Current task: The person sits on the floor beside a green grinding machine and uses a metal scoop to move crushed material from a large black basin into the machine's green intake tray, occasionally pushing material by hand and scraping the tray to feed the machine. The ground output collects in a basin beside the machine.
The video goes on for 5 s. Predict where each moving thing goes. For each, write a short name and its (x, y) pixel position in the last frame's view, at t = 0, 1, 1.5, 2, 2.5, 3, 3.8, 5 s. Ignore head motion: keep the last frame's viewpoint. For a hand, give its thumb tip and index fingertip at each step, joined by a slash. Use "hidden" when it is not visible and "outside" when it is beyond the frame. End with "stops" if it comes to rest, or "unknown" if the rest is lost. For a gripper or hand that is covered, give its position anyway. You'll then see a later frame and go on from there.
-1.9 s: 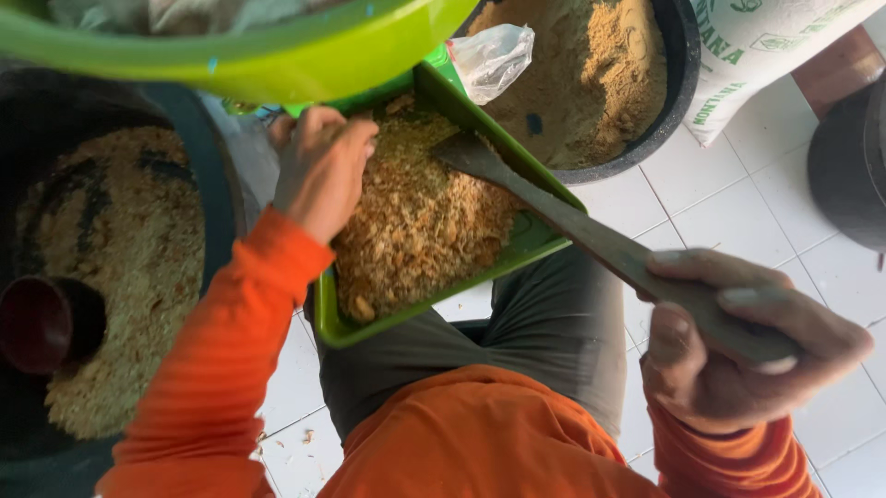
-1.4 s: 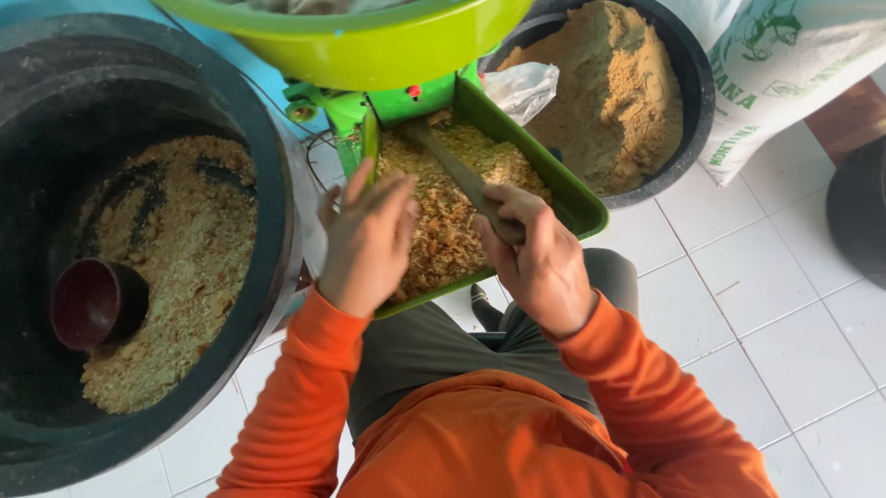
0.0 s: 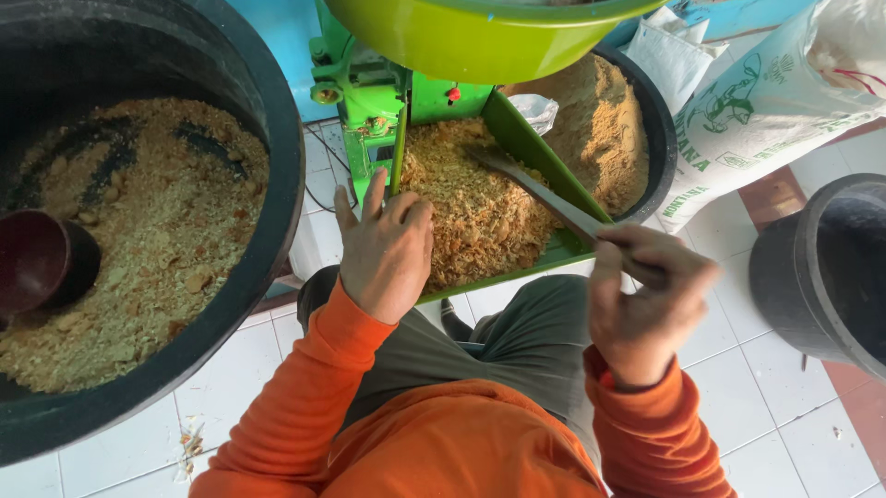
long wooden spatula: (561, 208) (538, 218) (528, 187) (520, 208) (476, 183) (514, 223) (493, 219) (501, 199)
right hand: (596, 233)/(633, 239) (577, 242)/(613, 246) (573, 237)/(608, 237) (552, 244)/(591, 238) (505, 236)/(524, 228) (571, 263)/(613, 256) (518, 248)/(546, 253) (546, 279)/(562, 277)

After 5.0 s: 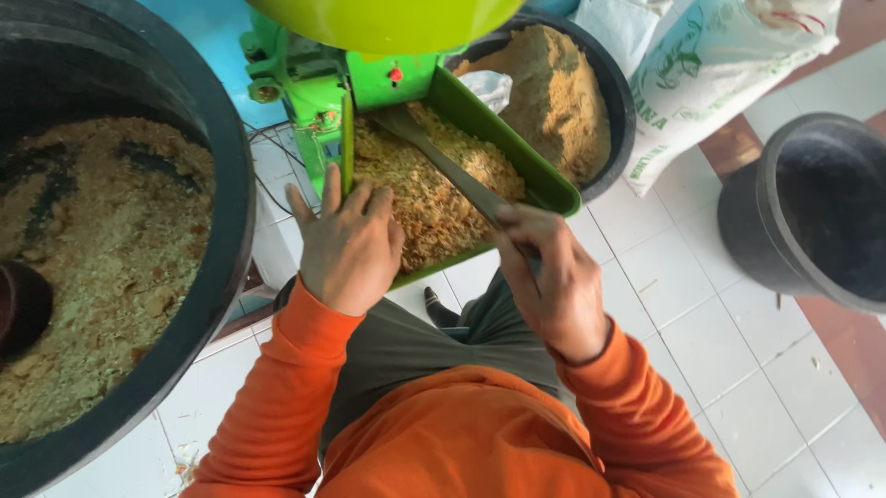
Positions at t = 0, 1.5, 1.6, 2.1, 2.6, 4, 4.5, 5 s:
long wooden spatula: (457, 176) (497, 195) (475, 199) (438, 172) (603, 172) (491, 174) (466, 159) (440, 167)
left hand: (391, 226)/(380, 195) (397, 224)/(384, 213) (396, 225)/(385, 214) (405, 227)/(399, 203) (436, 212)/(447, 178) (401, 211)/(396, 194) (394, 205)/(391, 189) (393, 208)/(391, 190)
right hand: (514, 251)/(527, 246) (576, 224)/(604, 213) (545, 228)/(563, 220) (485, 215)/(495, 210) (727, 209)/(750, 206) (545, 209)/(582, 204) (519, 204)/(548, 198) (488, 220)/(513, 215)

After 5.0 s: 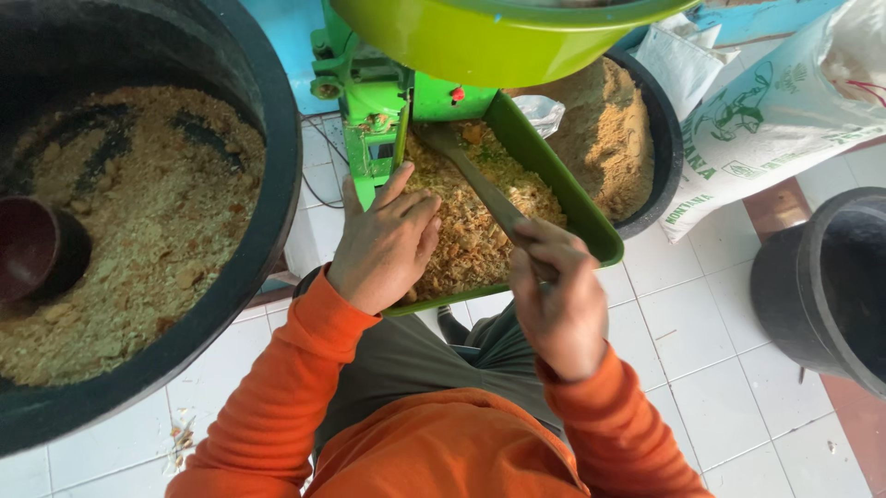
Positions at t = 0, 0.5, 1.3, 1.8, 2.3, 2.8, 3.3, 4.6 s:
long wooden spatula: (487, 194) (541, 203) (502, 195) (579, 223) (512, 240) (479, 184) (629, 216) (486, 193)
left hand: (431, 223)/(432, 204) (431, 227)/(430, 210) (431, 226)/(429, 215) (440, 232)/(423, 235) (430, 252)/(422, 240) (402, 259)/(408, 248) (429, 222)/(432, 222) (403, 222)/(428, 198)
right hand: (526, 254)/(554, 255) (587, 269)/(623, 273) (535, 254)/(556, 249) (633, 255)/(667, 262) (570, 282)/(598, 272) (499, 239)/(516, 232) (726, 253)/(756, 246) (521, 257)/(534, 255)

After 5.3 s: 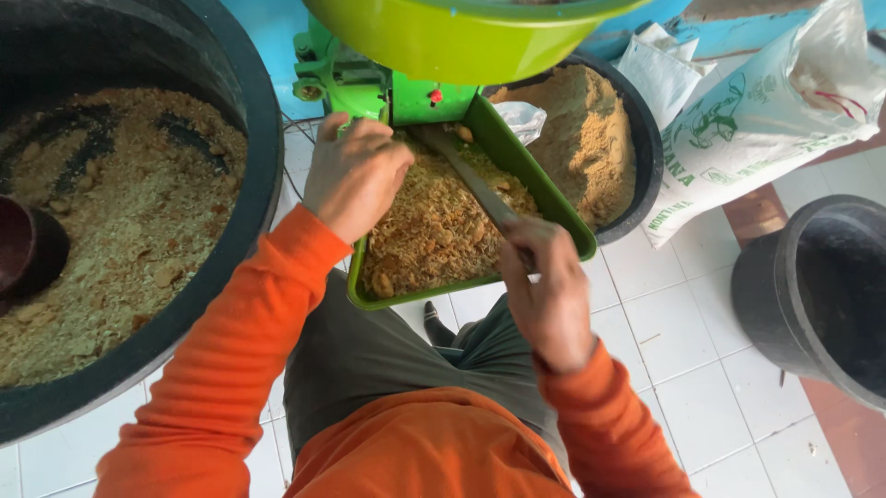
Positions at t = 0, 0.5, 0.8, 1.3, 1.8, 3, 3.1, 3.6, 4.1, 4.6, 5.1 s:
long wooden spatula: (475, 187) (529, 199) (506, 182) (522, 198) (460, 223) (593, 222) (612, 226) (531, 201) (572, 215) (520, 187) (508, 209)
left hand: (401, 168)/(406, 166) (419, 184)/(421, 172) (419, 235)/(418, 212) (425, 248)/(410, 236) (420, 244)/(412, 238) (451, 232)/(465, 235) (444, 234)/(456, 239) (403, 169)/(433, 155) (418, 150)/(414, 153) (394, 138)/(392, 155) (392, 129)/(387, 139)
right hand: (517, 252)/(525, 247) (581, 259)/(605, 259) (552, 247)/(566, 244) (574, 237)/(601, 233) (495, 258)/(505, 252) (676, 269)/(710, 268) (689, 261)/(722, 259) (575, 262)/(592, 256) (618, 253)/(645, 257) (555, 255)/(572, 253) (542, 246)/(562, 244)

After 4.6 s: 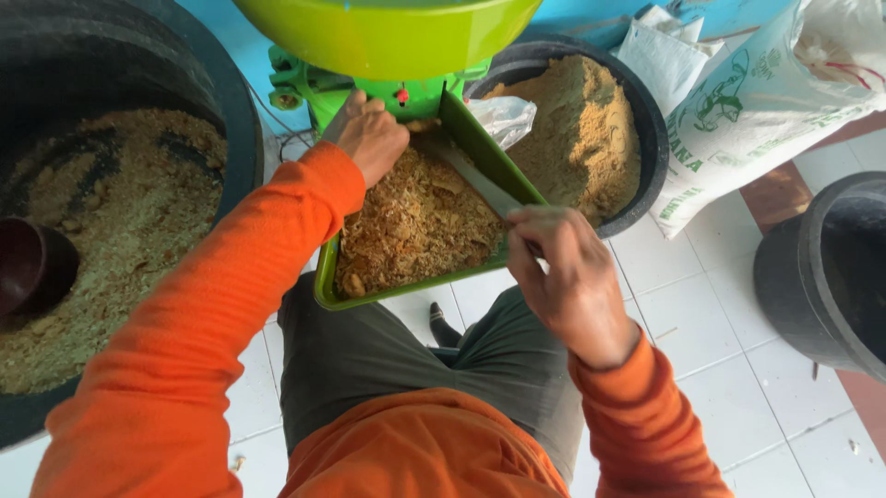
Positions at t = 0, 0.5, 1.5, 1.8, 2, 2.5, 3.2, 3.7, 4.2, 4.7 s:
long wooden spatula: (478, 180) (470, 202) (442, 185) (467, 182) (459, 196) (533, 220) (475, 207) (426, 185) (452, 199) (426, 181)
left hand: (375, 140)/(374, 157) (371, 131)/(367, 142) (368, 176)/(380, 167) (376, 180)/(388, 165) (386, 197)/(390, 186) (400, 213)/(405, 198) (408, 221)/(405, 203) (407, 224)/(402, 206) (411, 225)/(405, 204) (410, 226)/(401, 210)
right hand: (519, 246)/(532, 243) (509, 239)/(525, 235) (483, 250)/(493, 242) (506, 250)/(515, 243) (488, 248)/(498, 244) (594, 267)/(612, 261) (524, 251)/(538, 250) (465, 251)/(474, 246) (499, 264)/(501, 258) (461, 247)/(465, 240)

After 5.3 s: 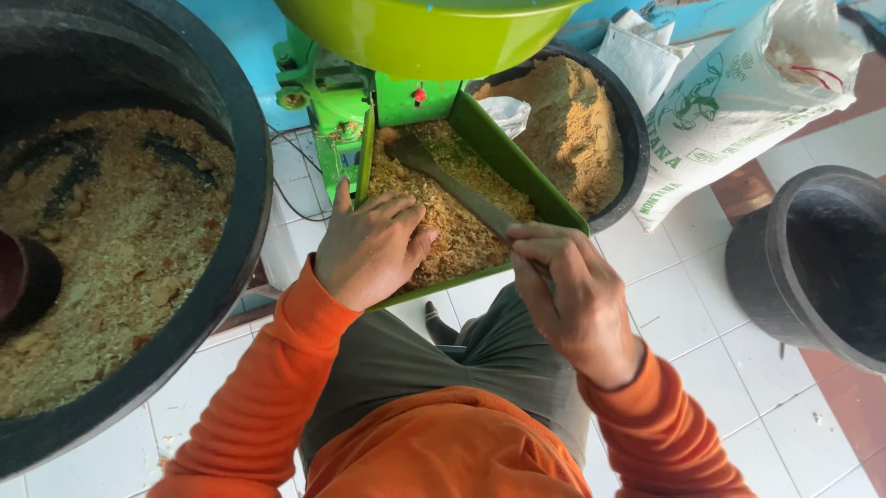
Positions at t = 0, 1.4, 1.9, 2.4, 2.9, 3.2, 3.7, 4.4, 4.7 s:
long wooden spatula: (468, 198) (689, 281) (542, 212) (480, 179) (532, 204) (490, 177) (506, 206) (524, 199) (540, 226)
left hand: (429, 235)/(417, 217) (433, 249)/(429, 222) (440, 253)/(429, 222) (430, 253)/(432, 232) (429, 249)/(431, 227) (422, 244)/(427, 229) (417, 242)/(422, 230) (412, 209)/(413, 201) (394, 147)/(394, 141)
right hand: (524, 268)/(533, 258) (776, 316)/(805, 306) (595, 244)/(630, 240) (533, 237)/(543, 230) (595, 244)/(622, 244) (537, 228)/(547, 223) (545, 250)/(560, 245) (569, 245)/(579, 242) (599, 284)/(614, 280)

